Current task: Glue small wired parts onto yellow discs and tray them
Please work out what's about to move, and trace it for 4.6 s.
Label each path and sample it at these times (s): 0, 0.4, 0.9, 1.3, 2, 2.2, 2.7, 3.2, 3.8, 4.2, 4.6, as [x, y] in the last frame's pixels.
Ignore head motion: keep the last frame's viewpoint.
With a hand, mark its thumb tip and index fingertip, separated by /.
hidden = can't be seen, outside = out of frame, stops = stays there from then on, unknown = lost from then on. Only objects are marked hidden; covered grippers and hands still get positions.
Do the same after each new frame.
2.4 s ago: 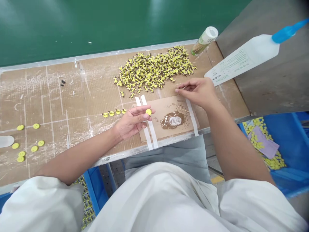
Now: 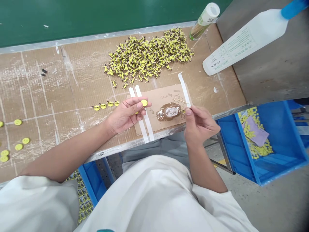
yellow disc: [144, 103] [145, 105] [145, 105] [145, 106] [143, 107] [143, 107] [144, 107] [149, 103] [121, 102] stops
small yellow and black wired part: [184, 111] [158, 104] [148, 104] [146, 105] [143, 106] [144, 107] [145, 106] [153, 102] [122, 101] stops
left hand: [144, 105]/[146, 100] [144, 106]/[148, 103] [144, 106]/[149, 105] [144, 105]/[149, 106] [143, 107]/[147, 109] [143, 107]/[148, 109] [142, 105]/[147, 109] [143, 108]/[137, 129] [126, 159]/[119, 153] [130, 103]/[126, 127] [137, 131]/[130, 147]
right hand: [186, 111]/[190, 108] [162, 104]/[168, 99] [152, 103]/[158, 98] [151, 105]/[155, 100] [148, 109]/[150, 103] [148, 109]/[149, 104] [148, 105]/[152, 100] [154, 100]/[160, 94] [122, 101]/[121, 96] [133, 100]/[133, 86] [140, 103]/[140, 94]

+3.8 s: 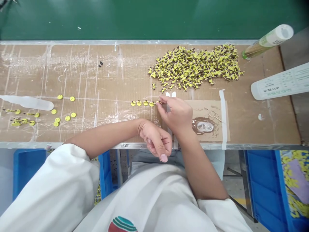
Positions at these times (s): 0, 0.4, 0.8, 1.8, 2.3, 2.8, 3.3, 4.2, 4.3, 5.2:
yellow disc: hidden hidden [159, 138] [169, 119] [194, 115] [210, 128] [231, 145] [246, 165] [244, 164] [190, 137]
yellow disc: hidden hidden [164, 143] [178, 121] [183, 114] hidden hidden hidden hidden [190, 149]
left hand: [170, 157]/[152, 150] [177, 106]/[162, 128] [183, 135]/[165, 147] [180, 100]/[194, 115] [193, 117]/[198, 111] [195, 103]/[188, 98] [231, 142]/[210, 133] [252, 168]/[236, 151] [247, 166]/[235, 150] [192, 140]/[185, 133]
right hand: [159, 103]/[159, 97] [177, 104]/[183, 91] [187, 108]/[191, 100] [170, 121]/[172, 115] [198, 116]/[200, 113] [221, 89]/[227, 82] [242, 161]/[254, 159] [235, 166]/[284, 187] [237, 167]/[284, 189] [216, 87]/[217, 80]

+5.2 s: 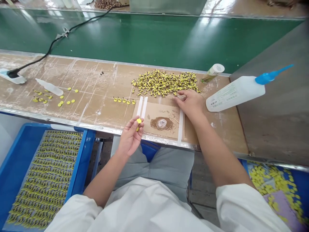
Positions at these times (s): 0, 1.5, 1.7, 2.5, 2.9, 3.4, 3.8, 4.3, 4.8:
yellow disc: [139, 121] [139, 112] [137, 112] [137, 114] [138, 114] [138, 114] [138, 114] [140, 115] [154, 125]
small yellow and black wired part: [174, 96] [180, 106] [172, 117] [164, 121] [168, 122] [165, 122] [165, 122] [171, 120] [158, 122]
left hand: [139, 122]/[137, 118] [138, 113]/[138, 109] [136, 113]/[137, 109] [136, 114]/[138, 111] [137, 112]/[138, 111] [137, 113]/[139, 111] [138, 113]/[139, 111] [139, 114]/[140, 112] [152, 124]/[156, 121]
right hand: [175, 98]/[177, 94] [181, 108]/[182, 105] [173, 118]/[175, 114] [167, 123]/[166, 119] [170, 122]/[169, 118] [167, 123]/[165, 119] [168, 122]/[166, 119] [173, 120]/[175, 117] [161, 122]/[162, 118]

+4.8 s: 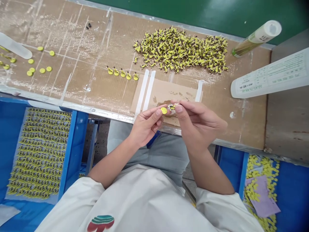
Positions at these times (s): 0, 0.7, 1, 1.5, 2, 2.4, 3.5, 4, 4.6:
yellow disc: [164, 111] [164, 111] [164, 110] [165, 112] [163, 111] [155, 109] [141, 106] [128, 88] [127, 87]
small yellow and black wired part: [172, 108] [168, 110] [168, 110] [167, 111] [164, 110] [156, 108] [141, 106] [128, 86] [127, 85]
left hand: [163, 110]/[167, 106] [163, 109]/[168, 108] [165, 109]/[169, 108] [165, 111]/[168, 107] [163, 110]/[165, 107] [155, 107]/[158, 104] [141, 108]/[144, 103] [106, 108]/[115, 103] [99, 107]/[109, 99]
right hand: [177, 108]/[179, 103] [173, 111]/[176, 106] [172, 112]/[175, 106] [171, 113]/[173, 109] [169, 112]/[169, 107] [160, 111]/[161, 105] [145, 106]/[146, 101] [129, 87]/[127, 86] [127, 89]/[129, 83]

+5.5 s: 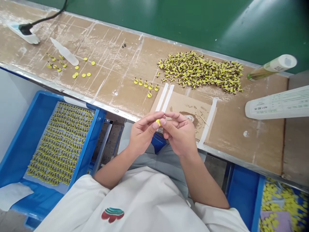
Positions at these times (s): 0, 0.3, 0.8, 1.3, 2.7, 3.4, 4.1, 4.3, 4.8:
yellow disc: [158, 122] [160, 123] [155, 117] [157, 114] [162, 107] [169, 108] stops
small yellow and black wired part: hidden hidden hidden [201, 90] [208, 95] [203, 115] [193, 118] stops
right hand: [161, 122]/[164, 116] [169, 122]/[173, 117] [191, 88]/[194, 85] [201, 94]/[202, 86] [208, 98]/[209, 95] [207, 116]/[212, 112] [196, 119]/[198, 117] [198, 119]/[200, 118] [197, 119]/[197, 116]

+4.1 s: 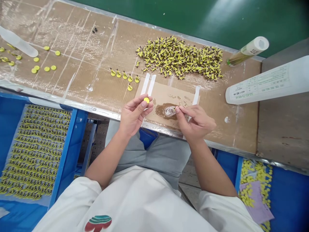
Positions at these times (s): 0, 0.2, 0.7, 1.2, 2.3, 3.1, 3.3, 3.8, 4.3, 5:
yellow disc: [146, 101] [146, 100] [147, 100] [153, 107] [162, 115] [161, 117] [159, 116] [161, 112] [170, 112] [180, 122]
small yellow and black wired part: [175, 109] [176, 109] [176, 110] [191, 109] [166, 113] [163, 116] [161, 115] [163, 112] [174, 112] [185, 123]
left hand: [147, 102]/[147, 96] [147, 102]/[146, 96] [148, 102]/[147, 95] [152, 107]/[153, 102] [161, 113]/[165, 110] [160, 115]/[163, 111] [159, 115]/[161, 111] [162, 112]/[164, 108] [173, 115]/[170, 106] [179, 130]/[175, 119]
right hand: [177, 110]/[179, 108] [179, 110]/[181, 108] [178, 110]/[178, 107] [193, 110]/[200, 105] [171, 114]/[175, 109] [166, 120]/[170, 115] [164, 121]/[168, 116] [167, 115]/[169, 114] [179, 115]/[184, 111] [188, 132]/[201, 137]

